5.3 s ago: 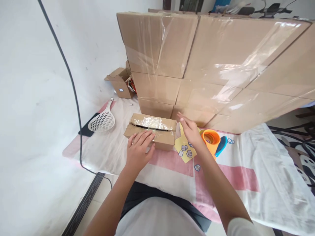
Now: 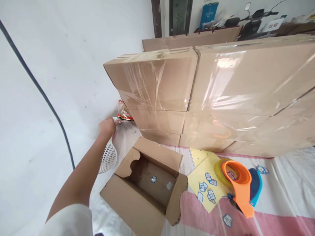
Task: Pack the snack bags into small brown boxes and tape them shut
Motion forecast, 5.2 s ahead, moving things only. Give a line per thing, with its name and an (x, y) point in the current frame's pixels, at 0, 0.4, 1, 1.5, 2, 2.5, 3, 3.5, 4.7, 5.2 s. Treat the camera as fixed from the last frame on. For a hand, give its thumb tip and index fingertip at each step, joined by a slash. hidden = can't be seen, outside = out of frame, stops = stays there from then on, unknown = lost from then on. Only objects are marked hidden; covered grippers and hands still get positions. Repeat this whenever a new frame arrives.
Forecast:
small brown cardboard box: (146, 184) (146, 184) (146, 184) (146, 184) (145, 177) (146, 180) (149, 183) (149, 180) stops
white and green snack bag: (117, 121) (102, 149) (148, 171) (146, 181) (146, 181) hidden hidden hidden hidden hidden
orange and blue tape dispenser with yellow tape: (240, 183) (240, 183) (240, 183) (240, 183) (240, 183) (240, 183) (240, 183) (240, 183) (229, 194) (232, 208)
left hand: (119, 120)/(112, 121) (85, 150)/(83, 148) (151, 174)/(145, 173) (115, 209)/(109, 179) (116, 194)/(109, 180) (124, 181)/(113, 163) (147, 190)/(152, 174) (156, 213)/(163, 206) (236, 200)/(215, 174) (229, 220)/(219, 189)

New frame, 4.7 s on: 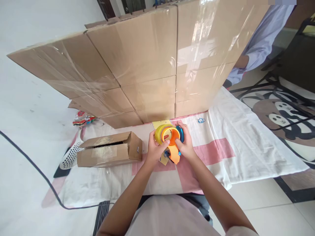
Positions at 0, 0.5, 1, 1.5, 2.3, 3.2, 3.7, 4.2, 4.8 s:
orange and blue tape dispenser with yellow tape: (170, 140) (168, 146) (163, 139) (169, 142) (174, 137) (180, 137) (177, 138) (175, 138) (173, 139)
left hand: (169, 140)/(160, 130) (166, 153)/(160, 138) (164, 142)/(155, 132) (157, 141)/(163, 134) (165, 147)/(163, 157) (168, 148)/(166, 158) (165, 148)/(163, 156) (161, 152)/(163, 146) (164, 155)/(167, 156)
right hand: (175, 138)/(177, 124) (173, 150)/(172, 133) (169, 146)/(168, 141) (174, 141)/(169, 135) (178, 141)/(174, 133) (187, 141)/(179, 142) (183, 143)/(179, 148) unknown

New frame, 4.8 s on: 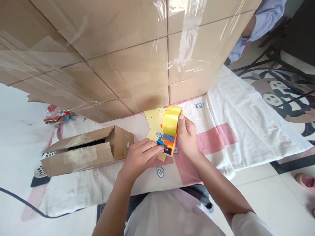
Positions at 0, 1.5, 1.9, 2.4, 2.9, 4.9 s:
orange and blue tape dispenser with yellow tape: (169, 130) (167, 129) (156, 122) (152, 109) (142, 105) (170, 109)
strip of clear tape: hidden hidden (151, 145) (144, 147) (138, 147) (133, 164)
left hand: (159, 150)/(163, 150) (161, 146)/(157, 159) (150, 144)/(148, 157) (142, 158)/(147, 168) (135, 159)/(143, 164) (126, 165)/(131, 161)
right hand: (181, 114)/(178, 128) (178, 119)/(177, 132) (167, 103)/(166, 119) (162, 84)/(164, 101) (154, 79)/(157, 99) (178, 84)/(178, 104)

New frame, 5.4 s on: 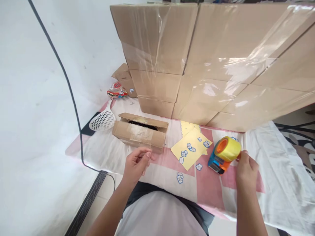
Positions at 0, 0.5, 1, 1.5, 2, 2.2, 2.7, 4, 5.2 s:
strip of clear tape: (154, 156) (154, 161) (150, 144) (150, 125) (150, 129) stops
small blue and white sticker: hidden hidden hidden hidden (190, 149) (190, 149) (191, 148) (176, 161) (179, 126)
left hand: (149, 152)/(150, 152) (156, 166)/(162, 168) (132, 149)/(134, 147) (152, 144)/(155, 135) (153, 147)/(155, 134) (160, 141)/(160, 127) (167, 166)/(174, 164) (174, 159)/(174, 162) unknown
right hand: (245, 152)/(239, 156) (155, 164)/(154, 167) (165, 135)/(165, 141) (152, 121)/(155, 121) (190, 122)/(193, 118) (202, 141)/(201, 139) (190, 148)/(187, 147) (180, 163)/(174, 162) (178, 126)/(179, 132)

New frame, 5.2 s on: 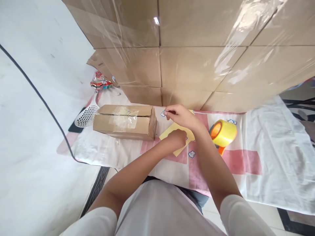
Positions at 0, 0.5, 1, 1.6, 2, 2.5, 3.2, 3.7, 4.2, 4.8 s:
small brown cardboard box: (125, 122) (125, 122) (125, 122) (123, 127) (128, 139) (254, 228) (313, 119) (305, 103) stops
small blue and white sticker: (164, 113) (164, 115) (156, 126) (143, 141) hidden hidden (304, 140) (294, 115) stops
small blue and white sticker: (232, 122) (232, 122) (232, 122) (232, 122) (232, 122) (232, 122) (232, 122) (233, 122) (204, 117) (198, 118)
right hand: (164, 114)/(167, 120) (165, 115)/(169, 121) (155, 127)/(158, 131) (141, 140)/(145, 130) (139, 177)/(158, 124) outside (280, 127)/outside (229, 125)/(230, 124) (205, 114)/(204, 119) (232, 149)/(230, 146)

